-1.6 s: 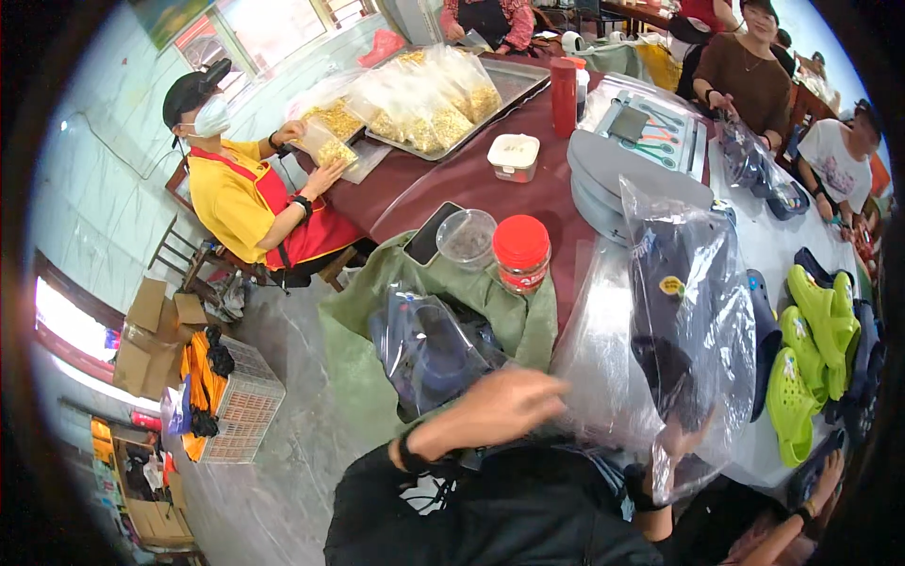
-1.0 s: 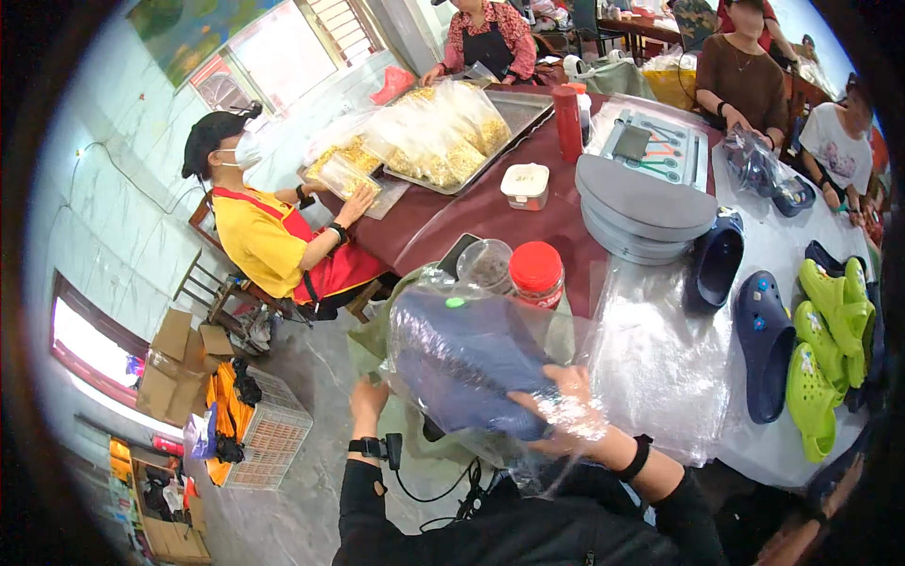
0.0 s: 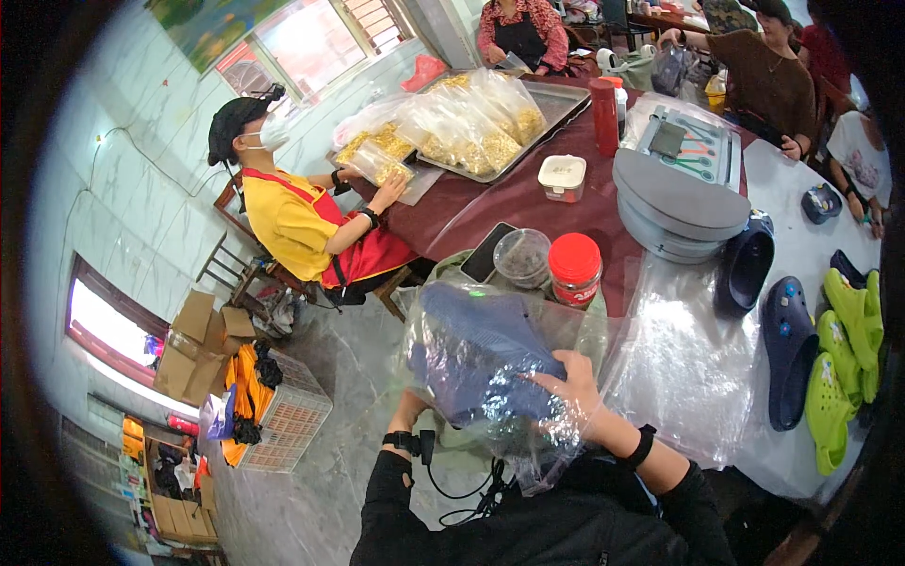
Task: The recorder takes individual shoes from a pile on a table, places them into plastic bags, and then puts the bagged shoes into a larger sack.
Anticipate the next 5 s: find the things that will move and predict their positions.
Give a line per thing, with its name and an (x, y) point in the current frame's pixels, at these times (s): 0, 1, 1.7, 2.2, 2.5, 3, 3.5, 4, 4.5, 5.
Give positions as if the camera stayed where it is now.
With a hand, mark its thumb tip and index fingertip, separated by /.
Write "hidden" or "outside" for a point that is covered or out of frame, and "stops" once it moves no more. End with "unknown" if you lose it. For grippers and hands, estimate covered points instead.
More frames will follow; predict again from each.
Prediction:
bagged navy clogs: (484, 354) (417, 403) (430, 378) (430, 378) (430, 378) (430, 378) (430, 378) (420, 361) (425, 338) (457, 355)
green woven sack: (474, 389) (475, 361) (496, 355) (488, 348) (468, 355) (459, 356) (465, 349) (466, 351) (494, 335) (534, 350)
left hand: (431, 399)/(427, 386) (354, 398)/(356, 394) (396, 383)/(394, 375) (393, 389)/(384, 384) (352, 382)/(347, 380) (348, 356)/(355, 359) (346, 350)/(351, 350) (460, 390)/(432, 350) (455, 385)/(440, 337) (555, 374)/(560, 336)
right hand: (534, 425)/(526, 375) (463, 427)/(443, 400) (501, 435)/(495, 420) (515, 441)/(509, 435) (516, 438)/(509, 433) (526, 443)/(516, 434) (523, 439)/(516, 430) (523, 446)/(521, 437) (519, 445)/(515, 436) (517, 437)/(506, 417)

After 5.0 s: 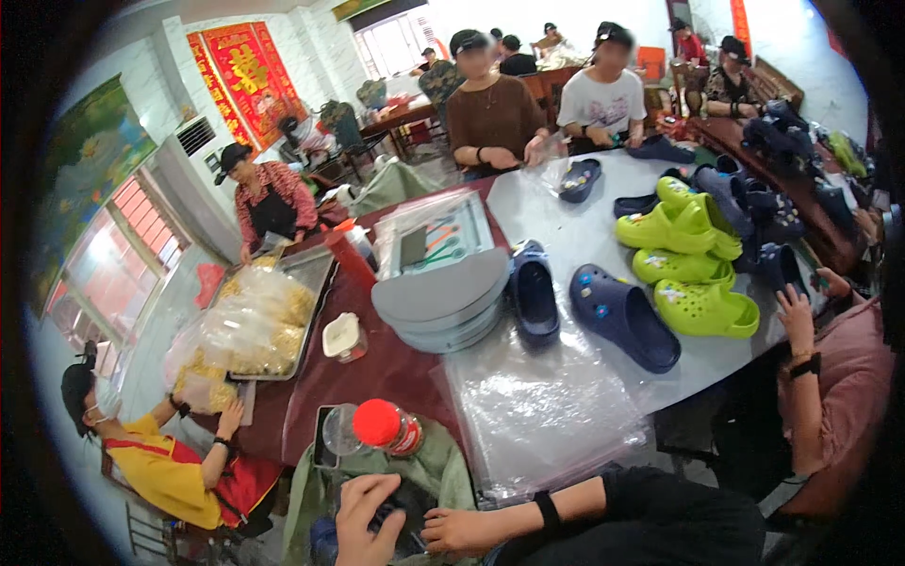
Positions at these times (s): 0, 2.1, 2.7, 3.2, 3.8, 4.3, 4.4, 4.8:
green woven sack: (382, 502) (382, 450) stops
right hand: (452, 556)/(430, 549) (552, 421)/(547, 405) (550, 424)/(551, 398) stops

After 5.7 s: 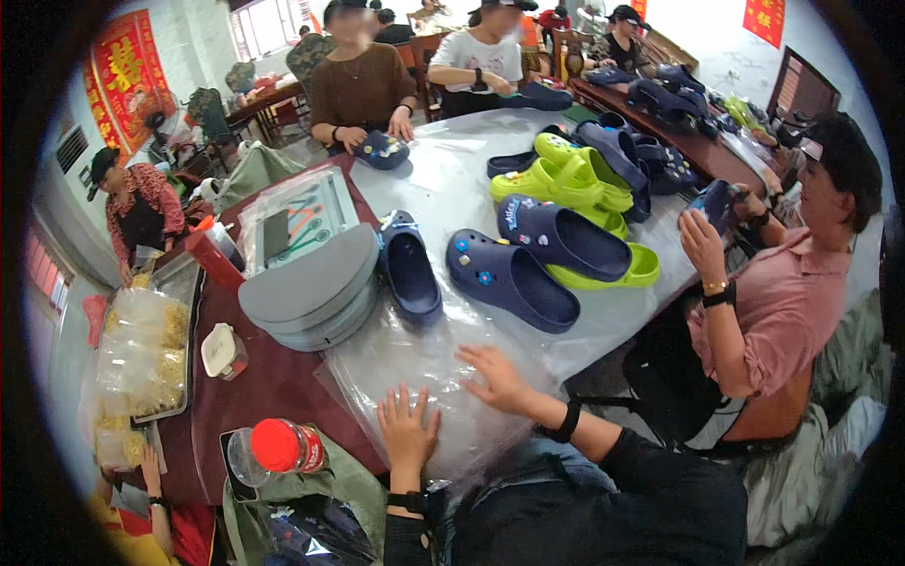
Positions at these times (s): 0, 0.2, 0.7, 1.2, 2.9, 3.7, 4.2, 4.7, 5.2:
navy clog with flower charms: (511, 280) (511, 280) (515, 284) (482, 346) (556, 442) (544, 434) (502, 422) (496, 400) (484, 383)
left hand: (437, 412)/(425, 390) (437, 414)/(425, 390) (443, 413)/(430, 390) (454, 421)/(444, 403) (462, 463)/(449, 431) (434, 436)/(427, 410) (455, 428)/(448, 398) (471, 438)/(466, 407) (503, 446)/(512, 417)
right hand: (465, 385)/(459, 356) (497, 327)/(506, 295) (509, 308)/(519, 299) (490, 389)/(498, 376) (616, 395)/(596, 396) (616, 408)/(596, 402) (578, 442)/(567, 416) (573, 432)/(564, 405) (553, 419)/(548, 389)

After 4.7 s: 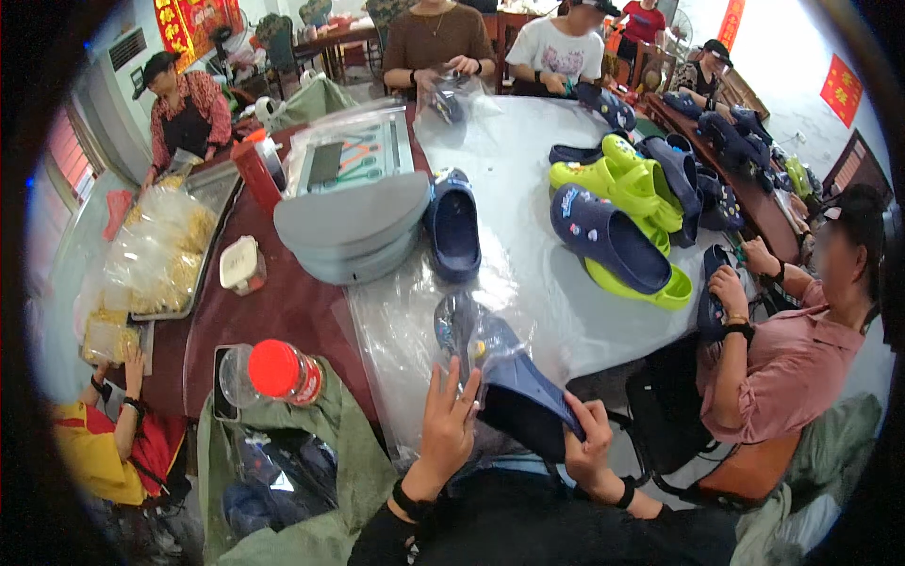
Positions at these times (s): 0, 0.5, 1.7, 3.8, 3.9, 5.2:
navy clog with flower charms: (506, 375) (498, 355) (468, 313) (464, 328) (463, 328) (418, 343)
clear plastic bag: (455, 354) (457, 350) (453, 301) (475, 305) (475, 302) (429, 324)
left hand: (473, 405)/(479, 372) (503, 422)/(521, 393) (455, 374)/(446, 347) (447, 407)/(390, 352) (447, 412)/(398, 352) (402, 375)/(427, 359)
right hand: (572, 425)/(571, 396) (556, 408)/(560, 376) (487, 413)/(531, 373) (477, 426)/(487, 393) (482, 425)/(491, 394) (455, 435)/(461, 378)

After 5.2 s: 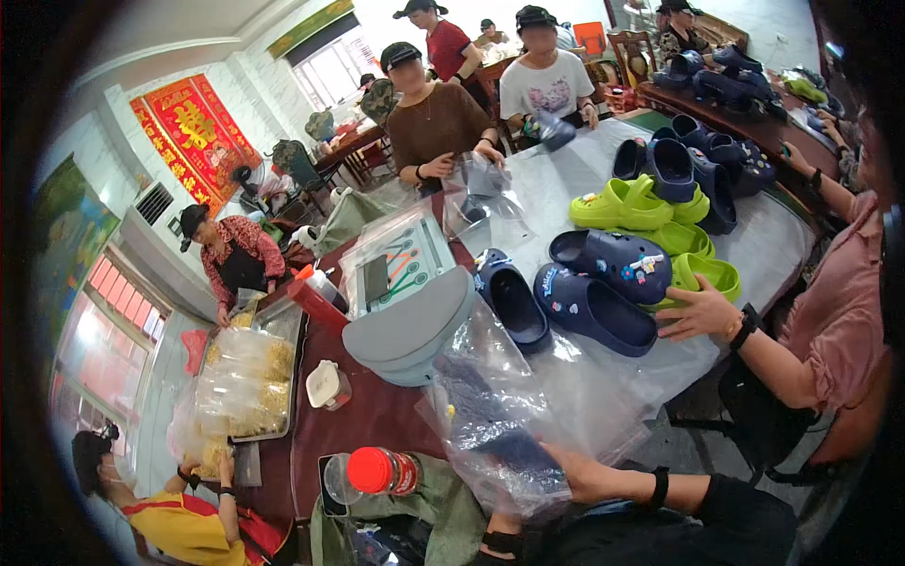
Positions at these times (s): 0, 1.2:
left hand: (484, 454)/(507, 433) (494, 467)/(475, 440)

